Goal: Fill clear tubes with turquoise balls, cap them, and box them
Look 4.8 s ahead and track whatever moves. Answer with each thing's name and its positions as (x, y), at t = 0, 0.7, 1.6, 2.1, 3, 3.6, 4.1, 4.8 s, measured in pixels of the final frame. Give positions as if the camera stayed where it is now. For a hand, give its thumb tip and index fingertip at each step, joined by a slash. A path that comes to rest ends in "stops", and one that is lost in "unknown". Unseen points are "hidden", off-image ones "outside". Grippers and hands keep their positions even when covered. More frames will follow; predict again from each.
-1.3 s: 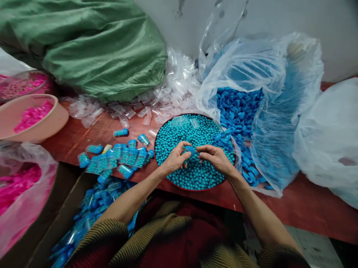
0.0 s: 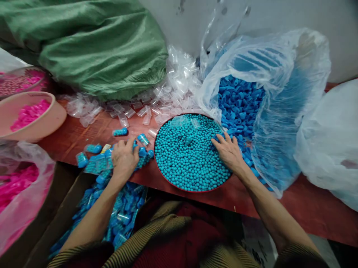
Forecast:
clear tube of turquoise balls: hidden (189, 145) (191, 142) (192, 146) (193, 152) (192, 152) (193, 159) (189, 160)
blue plastic cap: hidden (201, 148) (196, 139) (196, 143) (197, 149) (198, 153) (193, 152) (188, 153)
left hand: (141, 145)/(140, 138) (194, 144)/(192, 141) (195, 142)/(195, 137) (198, 150)/(196, 138) (200, 157)/(199, 145) (197, 158)/(195, 147) (199, 157)/(198, 150) (187, 157)/(188, 149)
right hand: (219, 144)/(212, 142) (204, 149)/(205, 149) (200, 141)/(197, 142) (200, 145)/(198, 146) (201, 153)/(199, 154) (200, 149)/(198, 138) (184, 167)/(193, 143) (183, 168)/(189, 143)

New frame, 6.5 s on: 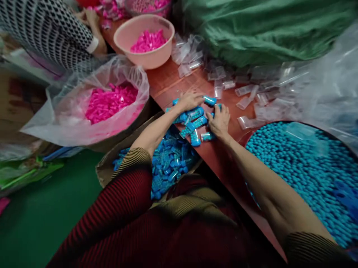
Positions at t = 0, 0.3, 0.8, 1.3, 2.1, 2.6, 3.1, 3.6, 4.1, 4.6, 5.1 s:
bunch of filled blue-capped tubes: (191, 121) (179, 137) (159, 153) (162, 154) (157, 155) hidden hidden hidden hidden hidden hidden
capped tube of turquoise balls: (210, 100) (210, 100) (202, 102) (171, 131) hidden hidden hidden hidden hidden hidden hidden
red basin of turquoise balls: (305, 182) (305, 182) (305, 182) (305, 182) (305, 182) (291, 177) (289, 176) (294, 183) (297, 190) stops
left hand: (202, 98)/(202, 95) (186, 122)/(189, 117) (177, 153)/(176, 151) (158, 165)/(158, 160) unknown
right hand: (208, 111)/(215, 104) (184, 121)/(187, 115) (194, 105)/(196, 102) (166, 132)/(166, 125) unknown

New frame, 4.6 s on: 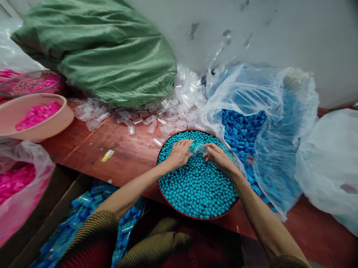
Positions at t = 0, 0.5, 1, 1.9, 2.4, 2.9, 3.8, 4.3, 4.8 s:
bunch of clear plastic tubes: hidden (172, 127) (174, 128) (192, 150) (192, 156) (197, 171) (193, 170) stops
left hand: (192, 154)/(194, 142) (180, 147)/(183, 139) (175, 133)/(170, 124) (182, 156)/(190, 154) (193, 167)/(193, 161) (199, 177)/(200, 166) (191, 177)/(196, 165) (190, 176)/(192, 165) (191, 177)/(194, 154)
right hand: (207, 147)/(204, 147) (203, 159)/(199, 154) (180, 124)/(178, 121) (196, 166)/(195, 158) (202, 163)/(200, 159) (203, 171)/(196, 168) (198, 167)/(192, 169) (191, 149)/(189, 146) (196, 160)/(190, 160)

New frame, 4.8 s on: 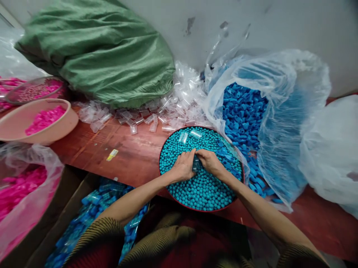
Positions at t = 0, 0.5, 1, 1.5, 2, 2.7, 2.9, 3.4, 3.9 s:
left hand: (194, 172)/(195, 149) (196, 172)/(196, 152) (194, 170)/(197, 157) (193, 172)/(197, 158) (192, 172)/(196, 154) (193, 173)/(197, 154) (196, 172)/(198, 147) (197, 172)/(197, 143) (200, 174)/(198, 143)
right hand: (198, 155)/(191, 155) (200, 159)/(195, 158) (200, 149)/(198, 147) (199, 152)/(198, 152) (182, 142)/(183, 134) (197, 151)/(191, 149) (198, 148)/(192, 147) (198, 145)/(192, 145) (200, 140)/(195, 135)

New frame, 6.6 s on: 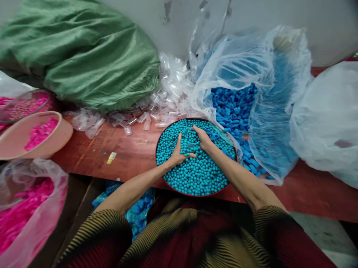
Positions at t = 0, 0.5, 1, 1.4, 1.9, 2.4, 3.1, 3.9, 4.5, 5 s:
bunch of clear plastic tubes: (189, 146) (188, 147) (187, 151) (186, 153) (188, 149) (189, 146) (190, 140) stops
clear tube of turquoise balls: hidden hidden hidden hidden hidden (184, 156) (196, 157) (202, 158) (194, 155) (191, 157)
left hand: (196, 156)/(180, 132) (192, 156)/(181, 137) (188, 156)/(187, 152) (188, 155)/(186, 154) (188, 156)/(187, 154) (187, 156)/(187, 153) (188, 158)/(191, 148) (202, 157)/(200, 154) (196, 159)/(197, 157) (195, 156)/(193, 154)
right hand: (192, 125)/(188, 130) (194, 141)/(190, 139) (189, 148)/(187, 146) (183, 150)/(183, 151) (192, 146)/(190, 146) (204, 141)/(199, 141) (203, 156)/(202, 153) (202, 154)/(201, 156) (198, 152)/(193, 152) (203, 154)/(201, 155)

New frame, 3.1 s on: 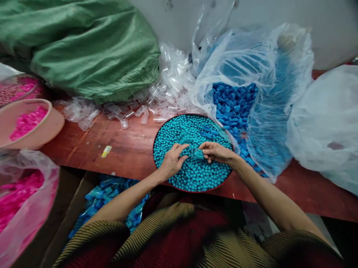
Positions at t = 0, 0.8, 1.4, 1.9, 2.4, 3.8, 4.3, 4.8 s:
clear tube of turquoise balls: (194, 153) (200, 155) (192, 151) (188, 153) (184, 154) (179, 155) (184, 154) (184, 154)
blue plastic cap: hidden hidden hidden hidden hidden (205, 132) (189, 149) (187, 150)
left hand: (185, 154)/(189, 144) (200, 154)/(198, 151) (194, 155)/(194, 153) (193, 153)/(191, 150) (192, 154)/(191, 149) (187, 154)/(187, 151) (189, 154)/(189, 146) (188, 155)/(188, 144)
right hand: (201, 152)/(200, 150) (200, 151)/(198, 152) (196, 149)/(191, 148) (201, 151)/(199, 152) (203, 143)/(200, 139) (204, 134)/(204, 135) (191, 151)/(185, 148) (190, 152)/(186, 149)

